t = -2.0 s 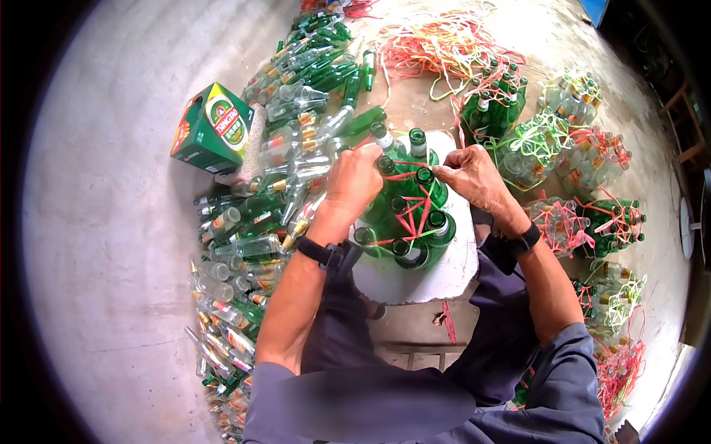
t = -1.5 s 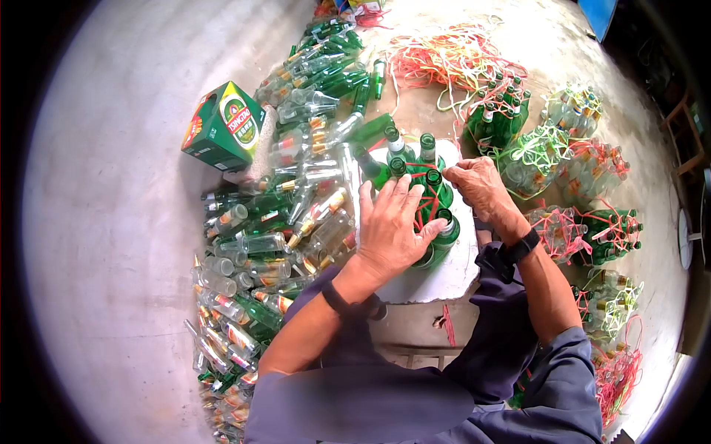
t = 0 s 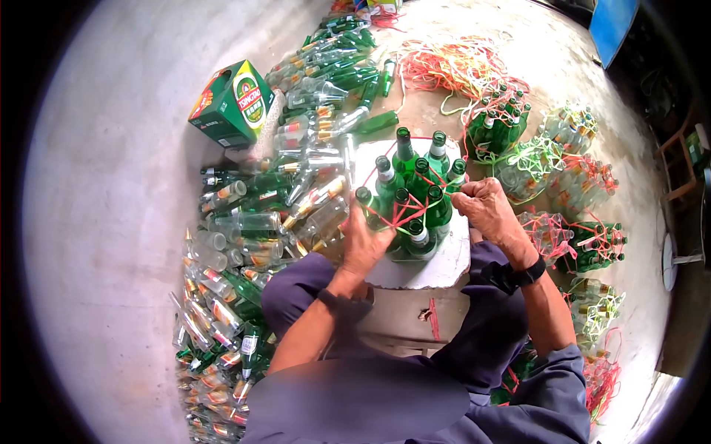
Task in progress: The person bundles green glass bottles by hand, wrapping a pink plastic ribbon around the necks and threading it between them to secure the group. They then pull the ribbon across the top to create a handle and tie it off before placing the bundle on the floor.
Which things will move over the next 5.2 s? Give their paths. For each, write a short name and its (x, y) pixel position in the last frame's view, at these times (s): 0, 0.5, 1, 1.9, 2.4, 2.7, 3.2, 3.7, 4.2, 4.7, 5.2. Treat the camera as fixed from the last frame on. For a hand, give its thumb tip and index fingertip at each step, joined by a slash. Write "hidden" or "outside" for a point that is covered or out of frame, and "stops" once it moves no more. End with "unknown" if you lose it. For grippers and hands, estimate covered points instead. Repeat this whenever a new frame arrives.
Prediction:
pink plastic ribbon: (444, 193) (430, 204) (430, 207) (429, 218) (436, 218) (436, 221) (432, 225) (453, 194) (459, 196) (456, 192) (458, 189)
left hand: (398, 222)/(367, 186) (359, 184)/(350, 147) (364, 186)/(354, 175) (364, 186)/(354, 174) (420, 201)/(437, 166) (420, 203)/(439, 166) (420, 197)/(439, 162) (418, 198)/(438, 162) (420, 192)/(444, 159) (438, 187)/(459, 163) (441, 182)/(457, 166)
right hand: (457, 196)/(472, 205) (439, 214)/(451, 219) (445, 222)/(456, 226) (434, 232)/(438, 250) (441, 226)/(441, 250) (437, 233)/(437, 254) (434, 241)/(432, 260) (469, 188)/(482, 202) (464, 193)/(467, 206) (456, 207)/(458, 208) (452, 191)/(456, 203)

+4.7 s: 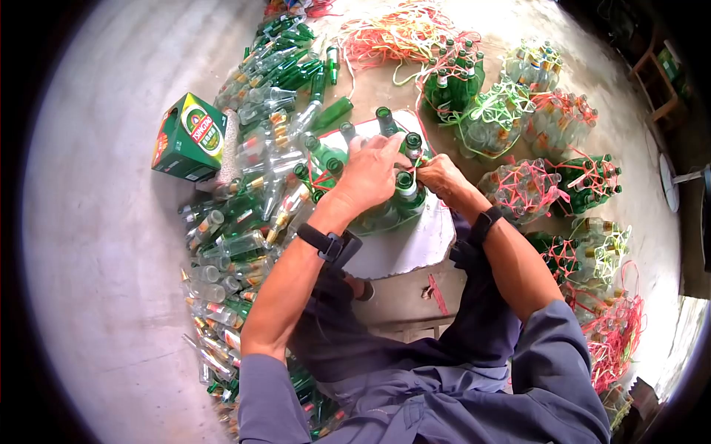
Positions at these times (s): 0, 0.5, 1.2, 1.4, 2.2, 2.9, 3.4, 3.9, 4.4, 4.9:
bundle of green glass bottles: (369, 180) (369, 180) (367, 182) (367, 182) (367, 179) (364, 183) (363, 195) (363, 197) stops
pink plastic ribbon: (412, 166) (411, 165) (398, 169) (395, 166) (393, 167) (409, 177) (413, 212) (414, 216) (421, 216) (422, 215)
left hand: (389, 168)/(404, 136) (389, 163)/(401, 141) (374, 174)/(375, 166) (365, 161)/(366, 153) (354, 150)/(361, 146) (369, 184)/(369, 140) (354, 198)/(378, 165) (347, 208)/(372, 169) (399, 227)/(389, 183) (397, 216)/(399, 184)
right hand: (419, 181)/(421, 182) (407, 168)/(416, 178) (416, 169)/(431, 180) (417, 170)/(430, 179) (421, 176)/(432, 184) (425, 184)/(439, 198) (429, 221)/(445, 229) (435, 226)/(446, 230) (434, 220)/(450, 230) (435, 221)/(453, 232)

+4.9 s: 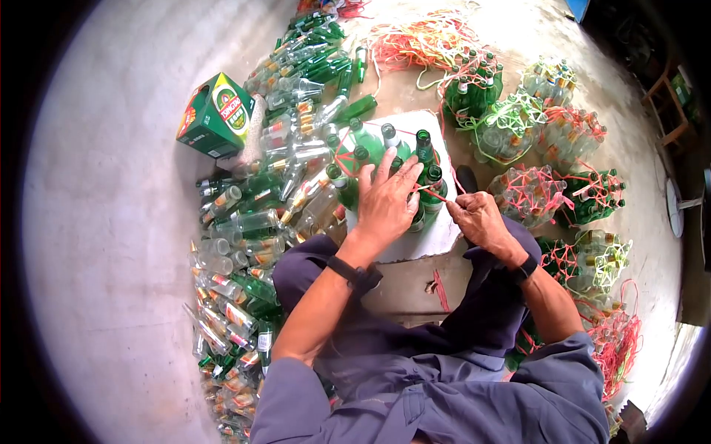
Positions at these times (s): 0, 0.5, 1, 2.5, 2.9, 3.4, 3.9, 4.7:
pink plastic ribbon: (437, 195) (440, 197) (429, 156) (431, 163) (426, 163) (414, 161) stops
left hand: (414, 192)/(419, 163) (412, 190)/(418, 162) (411, 188)/(417, 163) (419, 168)/(423, 156) (407, 170)/(410, 164) (382, 157)/(383, 154) (375, 152)/(381, 151) (389, 141)/(388, 142)
right hand: (447, 201)/(463, 213) (452, 206)/(465, 214) (436, 155)/(447, 154) (431, 171)/(426, 170) (434, 161)/(436, 165) (433, 163)/(433, 165) (437, 162)/(444, 167) (434, 161)/(441, 169)

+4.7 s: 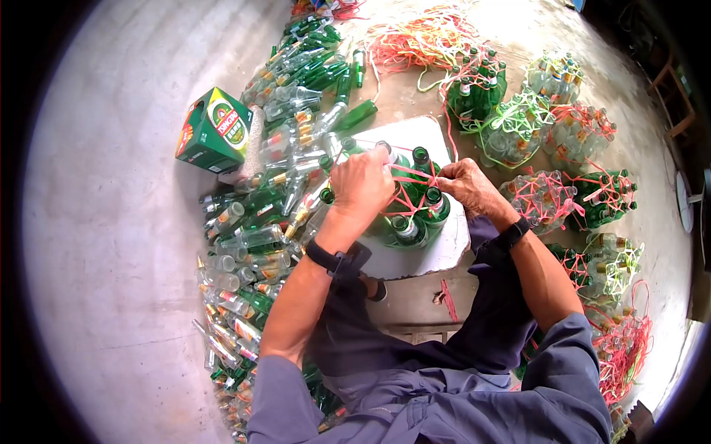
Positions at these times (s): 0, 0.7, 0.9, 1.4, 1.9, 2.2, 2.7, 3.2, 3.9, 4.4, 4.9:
bundle of green glass bottles: (391, 199) (391, 197) (390, 198) (390, 197) (388, 198) (385, 199) (382, 202) (374, 198) (365, 196) stops
pink plastic ribbon: (413, 175) (411, 182) (409, 182) (414, 179) (417, 182) (440, 189) (440, 191) (412, 219) (402, 227) stops
left hand: (383, 163)/(383, 163) (375, 179)/(376, 168) (372, 184)/(373, 174) (379, 175)/(378, 169) (372, 179)/(384, 170) (388, 189)/(384, 166) (413, 215)/(379, 174) (358, 226)/(358, 183) (344, 215)/(343, 174) (340, 230)/(333, 183) (385, 226)/(371, 188)
right hand: (434, 180)/(442, 187) (435, 180)/(437, 185) (434, 181)/(436, 186) (442, 184)/(454, 190) (445, 189)/(454, 191) (457, 184)/(472, 193) (456, 187)/(471, 196) (425, 226)/(444, 228) (415, 234)/(434, 244) (415, 228)/(431, 240) (414, 233)/(428, 245)

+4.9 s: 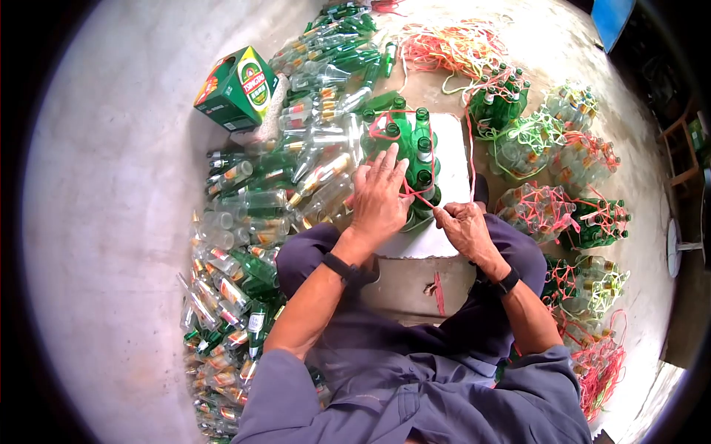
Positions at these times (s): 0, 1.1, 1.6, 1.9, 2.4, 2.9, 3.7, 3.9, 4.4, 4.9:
pink plastic ribbon: (425, 202) (426, 202) (426, 166) (432, 166) (430, 163) (426, 169) (418, 169) (414, 171) (407, 166) (408, 163)
left hand: (410, 196)/(406, 157) (407, 189)/(402, 159) (410, 191)/(402, 157) (413, 194)/(403, 155) (411, 162)/(416, 148) (411, 173)/(422, 150) (403, 176)/(405, 166) (394, 176)/(393, 169) (382, 163)/(382, 155) (383, 147)/(381, 146)
right hand: (436, 206)/(446, 221) (441, 213)/(454, 222) (431, 157)/(443, 161) (433, 163)/(443, 170) (429, 163)/(438, 178) (419, 167)/(440, 186) (423, 167)/(425, 171) stops

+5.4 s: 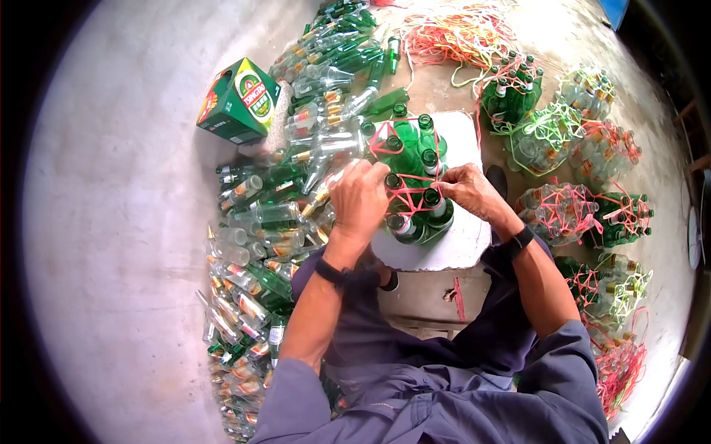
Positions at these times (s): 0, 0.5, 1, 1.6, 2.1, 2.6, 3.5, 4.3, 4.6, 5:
bundle of green glass bottles: (407, 178) (407, 178) (407, 177) (402, 176) (387, 174) (392, 170) (401, 170) (409, 176) stops
pink plastic ribbon: (418, 180) (436, 185) (438, 186) (444, 180) (425, 164) (420, 145) (436, 148) (428, 149) stops
left hand: (383, 171)/(384, 168) (426, 204)/(419, 172) (408, 210)/(424, 172) (407, 207)/(422, 175) (410, 199)/(416, 178) (407, 203)/(415, 176) (408, 180)/(408, 169) (418, 165)/(411, 169) (419, 163)/(414, 166) (418, 164)/(417, 158)
right hand: (435, 184)/(442, 189) (438, 186)/(454, 194) (444, 183)/(465, 190) (460, 175)/(472, 179) (440, 162)/(438, 157) (422, 143)/(433, 137) (429, 146)/(446, 152) stops

